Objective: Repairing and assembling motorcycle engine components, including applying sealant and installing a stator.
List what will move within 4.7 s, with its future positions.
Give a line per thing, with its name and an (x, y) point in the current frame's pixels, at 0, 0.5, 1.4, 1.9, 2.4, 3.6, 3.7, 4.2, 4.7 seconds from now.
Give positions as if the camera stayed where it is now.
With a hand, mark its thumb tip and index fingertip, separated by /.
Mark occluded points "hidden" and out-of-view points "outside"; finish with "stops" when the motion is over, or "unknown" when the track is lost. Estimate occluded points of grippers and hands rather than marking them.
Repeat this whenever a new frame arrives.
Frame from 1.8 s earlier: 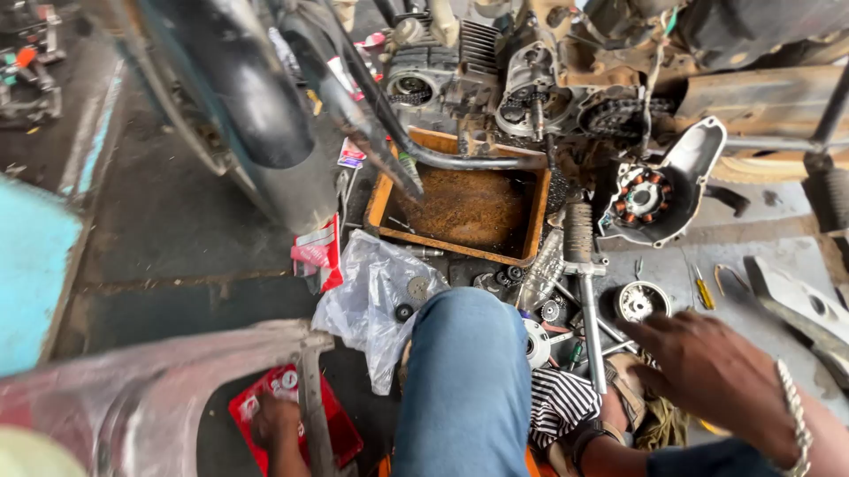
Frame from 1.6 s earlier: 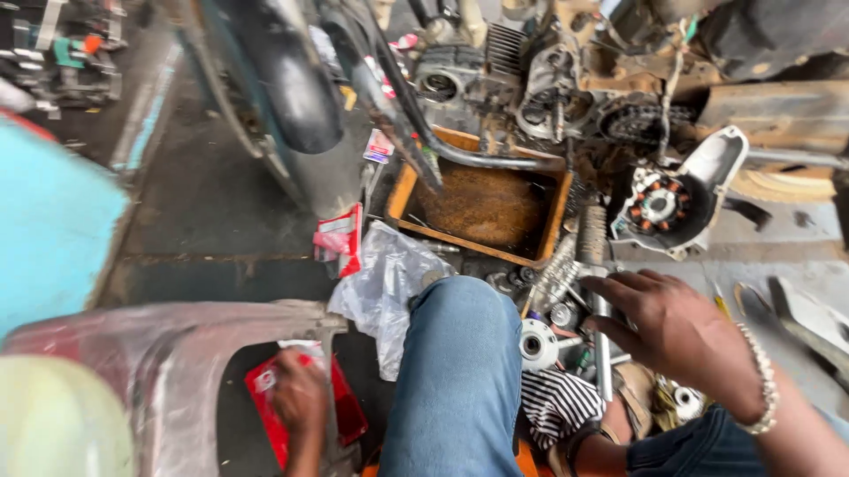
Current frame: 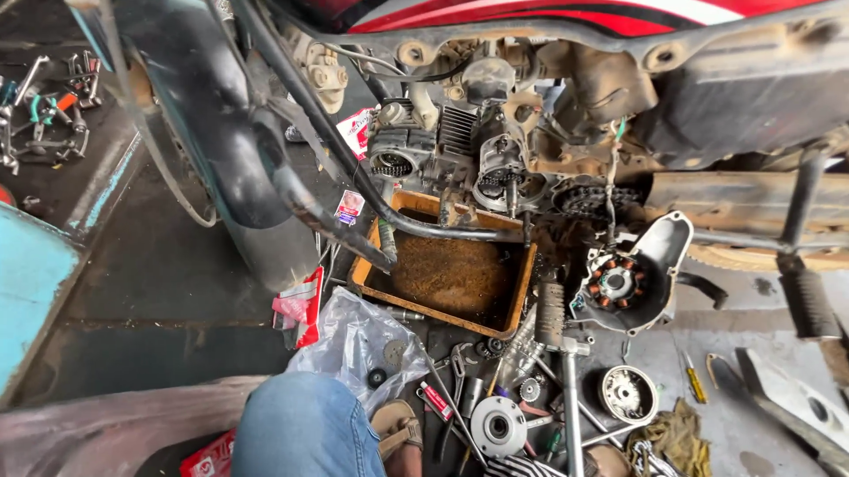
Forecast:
small pink and clear parts packet: hidden hidden (586, 374) (573, 346) (571, 357) (547, 351) (538, 353) (536, 345) (545, 316)

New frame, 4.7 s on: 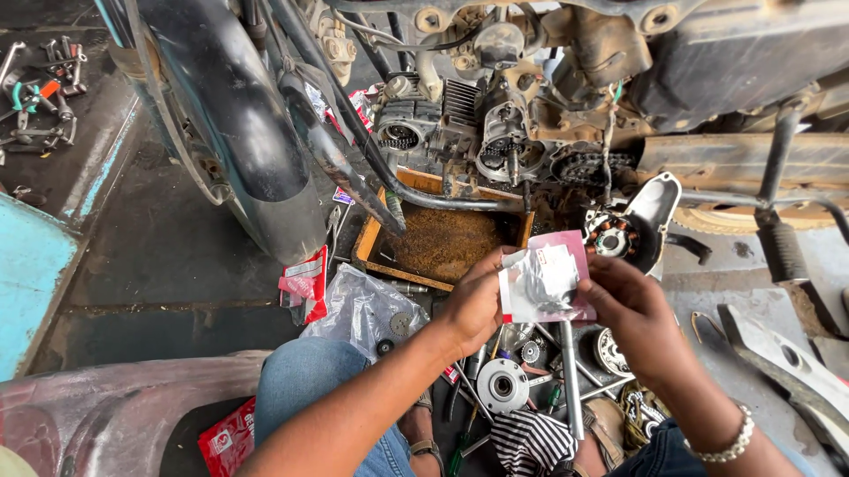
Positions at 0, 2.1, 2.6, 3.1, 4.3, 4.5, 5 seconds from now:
small pink and clear parts packet: (545, 278) hidden hidden hidden (491, 394) stops
large thin black O-ring: hidden hidden hidden hidden (549, 318) (562, 299) (679, 254)
small black rubber oil seal: hidden (344, 346) (338, 318) (341, 332) stops
left hand: (518, 268)/(534, 260) (349, 328)/(358, 335) (351, 312)/(356, 316) (343, 312)/(346, 315) (403, 299)/(412, 293) (549, 294)/(552, 290) (636, 221)/(638, 244)

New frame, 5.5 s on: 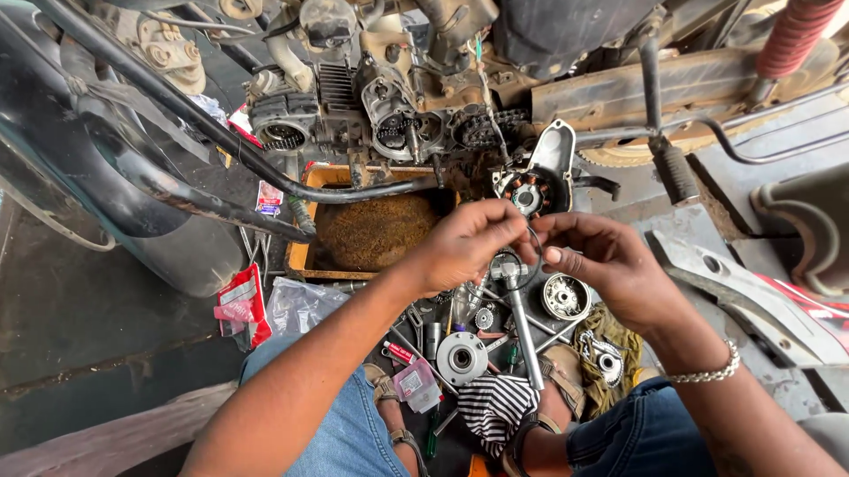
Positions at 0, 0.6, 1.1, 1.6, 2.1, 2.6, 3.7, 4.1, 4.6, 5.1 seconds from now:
round silver metal plate with center hole: (462, 358) (462, 358) (462, 358) (470, 369) (465, 289) (465, 290) (454, 303) (449, 289) (432, 264) (420, 254)
large thin black O-ring: (523, 254) (535, 237) (556, 250) (527, 261) (484, 305) (467, 287) (467, 268) (463, 260) (444, 283) (435, 286)
left hand: (518, 220)/(525, 239) (503, 233)/(504, 243) (505, 290)/(497, 306) (458, 369)/(465, 353) (460, 276)/(462, 260) (470, 300)/(464, 266) (428, 273)/(455, 268) (402, 258)/(442, 256) (370, 246)/(404, 226) (374, 252)/(397, 218)
right hand: (551, 258)/(537, 233) (581, 230)/(576, 233) (572, 233)/(570, 237) (531, 251)/(534, 241) (487, 290)/(487, 293) (482, 288)/(478, 275) (508, 268)/(503, 264) (509, 272)/(500, 258) (503, 274)/(496, 259) (481, 292)/(492, 241)

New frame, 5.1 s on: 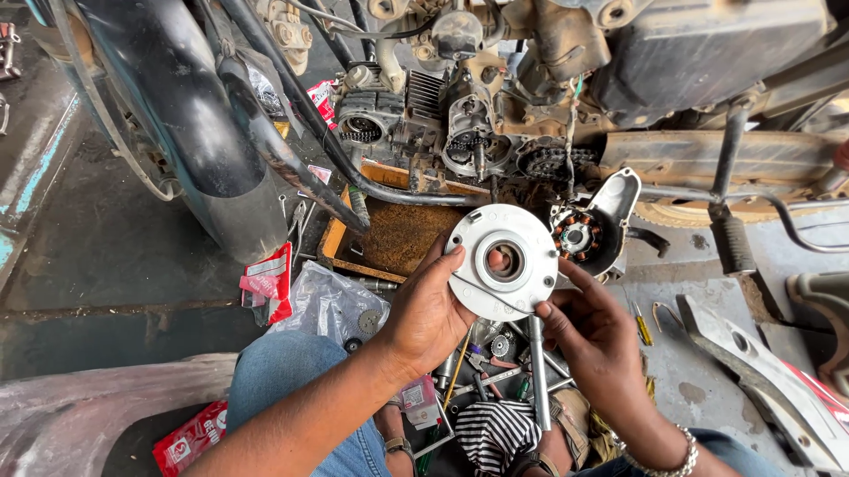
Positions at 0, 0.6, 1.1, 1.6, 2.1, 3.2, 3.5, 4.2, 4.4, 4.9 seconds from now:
left hand: (457, 250)/(482, 223) (453, 254)/(489, 239) (458, 249)/(506, 256) (465, 261)/(511, 259) (468, 269)/(511, 260) (468, 278)/(503, 263) (474, 280)/(504, 267) (474, 270)/(490, 252) (471, 267)/(488, 253) (464, 249)/(492, 240)
right hand: (542, 310)/(557, 264) (519, 322)/(523, 296) (546, 302)/(558, 292) (549, 307)/(551, 284) (548, 319)/(557, 303) (517, 342)/(536, 309) (503, 341)/(530, 313) (512, 320)/(504, 287) (508, 319)/(499, 292) (518, 324)/(511, 287)

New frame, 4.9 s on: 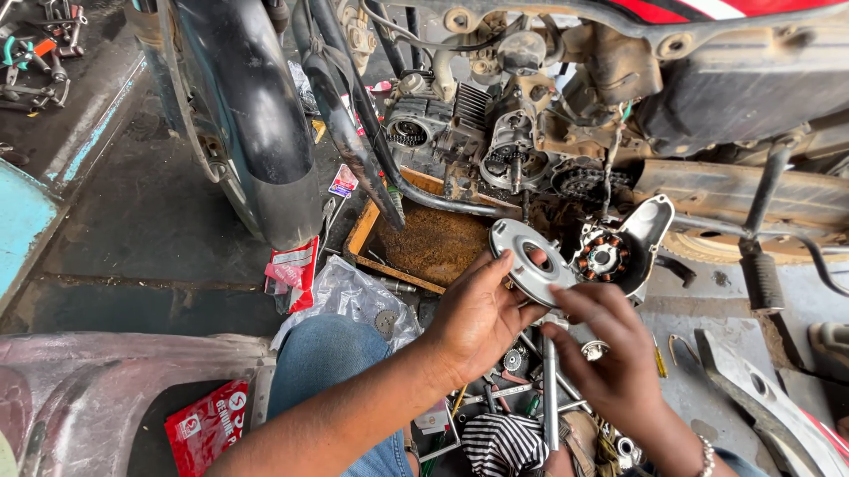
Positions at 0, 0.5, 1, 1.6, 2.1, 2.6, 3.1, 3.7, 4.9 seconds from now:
round silver metal plate with center hole: (533, 261) (555, 279) (588, 313) (599, 311) (580, 327) (572, 318) (562, 310) (532, 358) hidden
large thin black O-ring: hidden hidden (590, 315) (598, 321) (576, 333) (572, 318) (562, 310) hidden hidden
left hand: (502, 252)/(530, 247) (529, 276)/(557, 278) (571, 376)/(600, 305) (552, 323)/(575, 296) (547, 301)/(551, 292) (541, 297)/(552, 284) (542, 301)/(561, 286) (329, 228)/(342, 224) (345, 308)/(333, 293)
right hand: (548, 332)/(546, 294) (580, 311)/(595, 259) (585, 322)/(591, 261) (606, 320)/(632, 307) (586, 350)/(613, 340) (572, 360)/(604, 334) (571, 362)/(595, 336) (555, 347)/(556, 345) (604, 367)/(606, 364)

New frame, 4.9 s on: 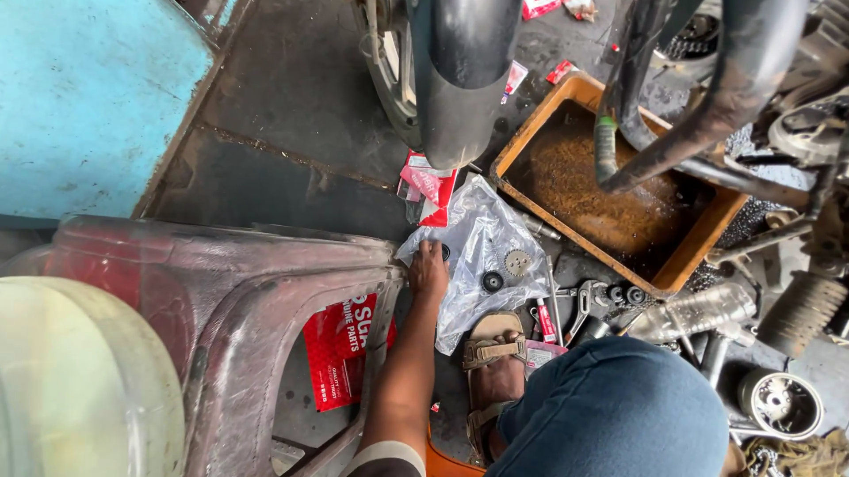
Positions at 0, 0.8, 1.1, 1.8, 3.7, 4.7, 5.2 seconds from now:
round silver metal plate with center hole: hidden hidden hidden hidden (773, 434) outside (811, 302)
left hand: (449, 261)/(439, 241) (451, 250)/(445, 248) (449, 249)/(443, 247) (433, 246)/(427, 244) (435, 276)/(433, 258) outside outside/(825, 265)
right hand: (773, 448)/(773, 442) (755, 445)/(757, 441) (691, 414)/(695, 412) (680, 378)/(684, 378) outside outside (559, 367)/(564, 365)

